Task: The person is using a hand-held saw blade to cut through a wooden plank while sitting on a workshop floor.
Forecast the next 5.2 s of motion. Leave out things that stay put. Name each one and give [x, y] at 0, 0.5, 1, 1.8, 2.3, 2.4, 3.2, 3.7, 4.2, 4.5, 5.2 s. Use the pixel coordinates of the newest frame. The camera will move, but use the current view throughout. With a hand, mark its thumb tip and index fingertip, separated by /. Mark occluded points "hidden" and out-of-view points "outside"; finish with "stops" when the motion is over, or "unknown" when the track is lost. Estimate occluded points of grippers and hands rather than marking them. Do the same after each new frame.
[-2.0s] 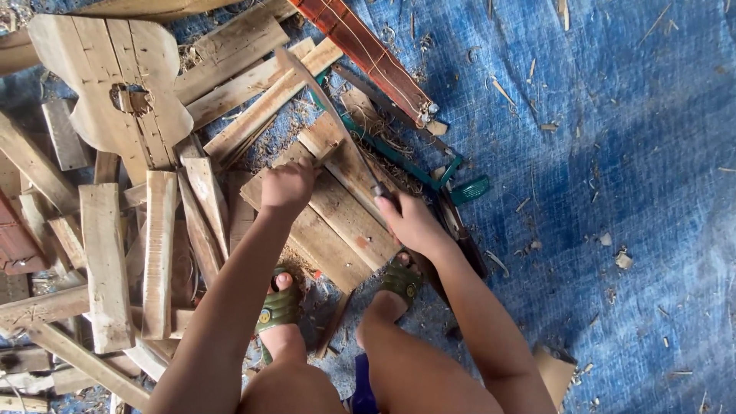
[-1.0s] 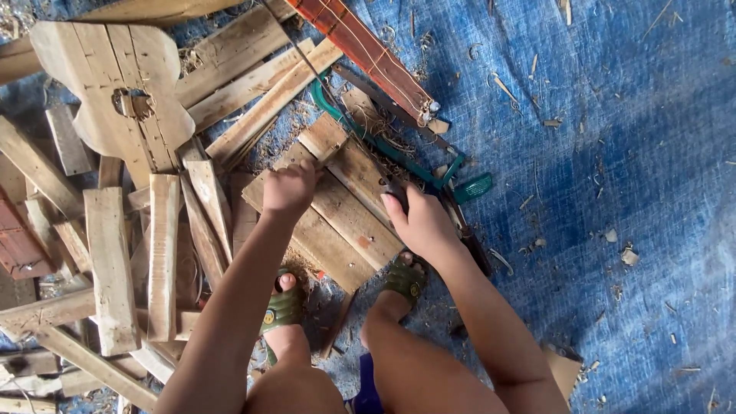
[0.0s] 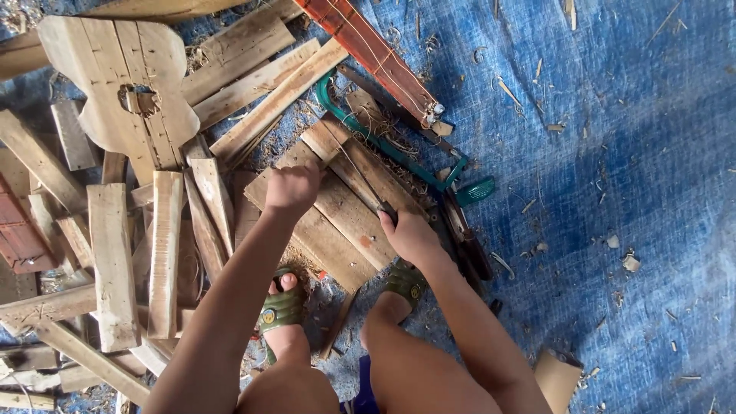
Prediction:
curved billhook knife with long dark handle: [385, 208] [381, 187] [381, 208] [392, 193] [376, 207] [376, 207] [376, 204] [378, 194] [374, 186] [377, 194] [380, 199]
right hand: [382, 213]/[393, 230] [378, 206]/[394, 214] [378, 210]/[387, 236] [393, 201]/[390, 217] [376, 204]/[381, 238] [376, 202]/[381, 234] [380, 206]/[379, 235] [377, 203]/[387, 218] [374, 192]/[383, 218] [374, 187]/[384, 219] [382, 191]/[386, 224]

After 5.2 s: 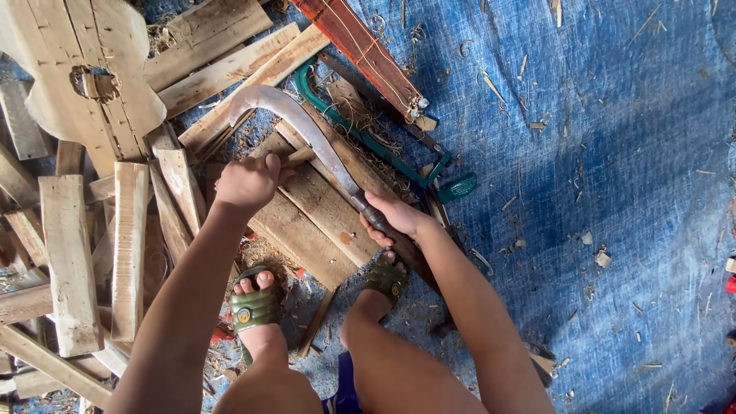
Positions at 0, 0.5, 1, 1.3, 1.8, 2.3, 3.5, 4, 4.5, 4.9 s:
short thin brown wood slat: [293, 160] [296, 163] [295, 165] [299, 168] [312, 162] [310, 170] [313, 169] [310, 172] [307, 164] [303, 163]
left hand: [293, 170]/[270, 171] [292, 173]/[274, 172] [291, 177]/[271, 177] [300, 180]/[279, 182] [312, 185]/[300, 193] [301, 186]/[291, 190] [308, 185]/[292, 186] [305, 187]/[288, 183] [304, 184]/[286, 183] [305, 181]/[286, 180]
right hand: [363, 192]/[366, 225] [356, 204]/[373, 213] [360, 201]/[360, 232] [355, 213]/[373, 223] [357, 204]/[378, 209] [368, 210]/[373, 231] [368, 212]/[375, 235] [362, 215]/[374, 235] [374, 216]/[382, 226] [368, 221]/[380, 209]

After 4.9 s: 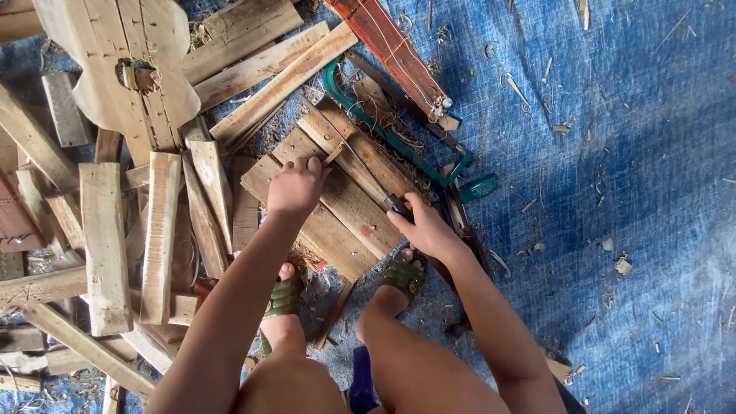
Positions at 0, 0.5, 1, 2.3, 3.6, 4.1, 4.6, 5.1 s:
curved billhook knife with long dark handle: [391, 201] [399, 194] [400, 195] [384, 183] [378, 179] [377, 186] [386, 184] [378, 193]
right hand: [393, 216]/[404, 205] [399, 206]/[411, 195] [427, 239]/[445, 220] [419, 233]/[428, 236] [415, 229]/[427, 243] [409, 236]/[421, 250] [415, 234]/[424, 240] [412, 240]/[422, 255]

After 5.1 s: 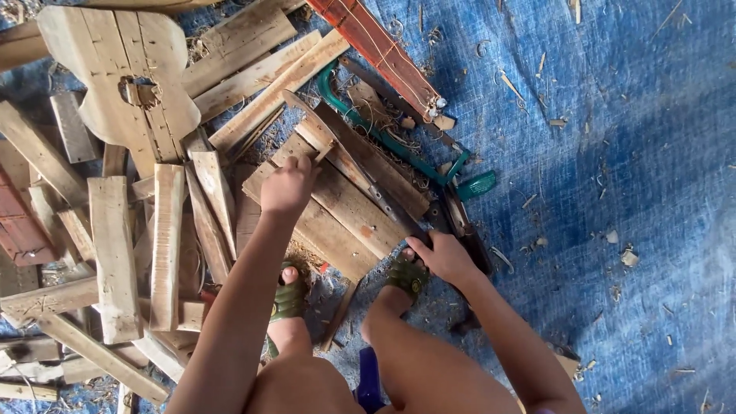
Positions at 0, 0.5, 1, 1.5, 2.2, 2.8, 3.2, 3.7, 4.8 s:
curved billhook knife with long dark handle: [376, 193] [387, 174] [371, 183] [376, 187] [363, 195] [365, 188] [371, 201] [362, 199] [361, 196]
short thin brown wood slat: [322, 153] [323, 155] [322, 161] [318, 183] [309, 171] stops
left hand: [320, 174]/[304, 173] [321, 175]/[305, 173] [327, 178]/[303, 171] [327, 197]/[296, 189] [311, 190]/[296, 175] [314, 193]/[304, 183] [308, 190]/[302, 187] stops

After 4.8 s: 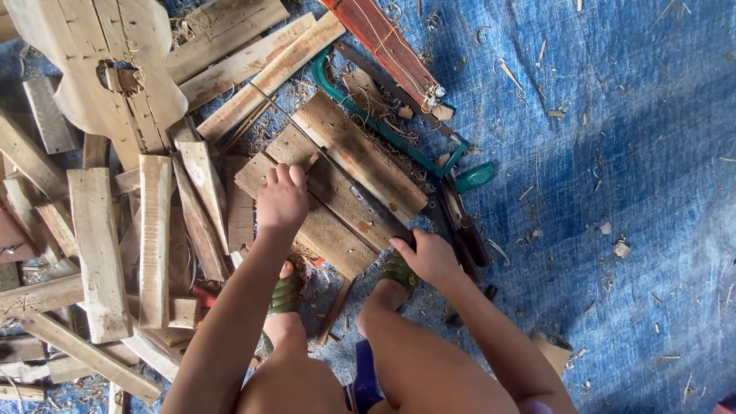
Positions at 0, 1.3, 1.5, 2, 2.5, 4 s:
curved billhook knife with long dark handle: [358, 191] [346, 185] [342, 194] [341, 196] [341, 197] [358, 205]
short thin brown wood slat: [308, 163] [280, 164] [281, 165] [281, 168] [283, 160] [274, 157]
left hand: [303, 183]/[294, 183] [285, 181]/[271, 178] [285, 180]/[272, 178] [285, 180]/[272, 178] [285, 178]/[271, 176] [280, 175]/[262, 174]
right hand: [397, 241]/[412, 243] [387, 241]/[400, 234] [378, 251]/[395, 243] [376, 250]/[391, 244] [382, 251]/[394, 245] [388, 256]/[390, 266]

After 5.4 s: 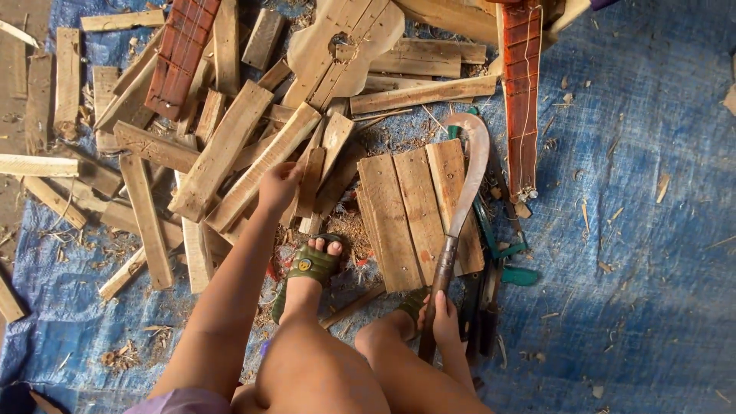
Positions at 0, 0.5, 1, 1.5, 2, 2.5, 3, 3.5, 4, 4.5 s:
curved billhook knife with long dark handle: [450, 244] [455, 244] [456, 247] [453, 250] [428, 263] [412, 270] [412, 280] [412, 277] [407, 280] [423, 276]
long pale wooden plank with saw marks: [265, 167] [272, 159] [280, 166] [296, 185] [396, 213] [365, 203] [381, 213] [382, 221] [375, 225] [373, 221]
left hand: [299, 167]/[297, 165] [257, 207]/[239, 183] [261, 223]/[246, 221] [247, 224]/[242, 201] [408, 228]/[403, 209] [351, 205]/[335, 198] [376, 226]/[353, 214] [374, 234]/[355, 231] [359, 235]/[337, 235] [359, 245]/[328, 229]
right hand: [441, 291]/[425, 304] [441, 291]/[424, 302] [433, 290]/[425, 291] [432, 292]/[426, 312] [441, 309]/[439, 302] [433, 316]/[434, 305] [430, 324]/[435, 309] [430, 316]/[432, 304] [424, 317]/[427, 303] [437, 318]/[437, 308]

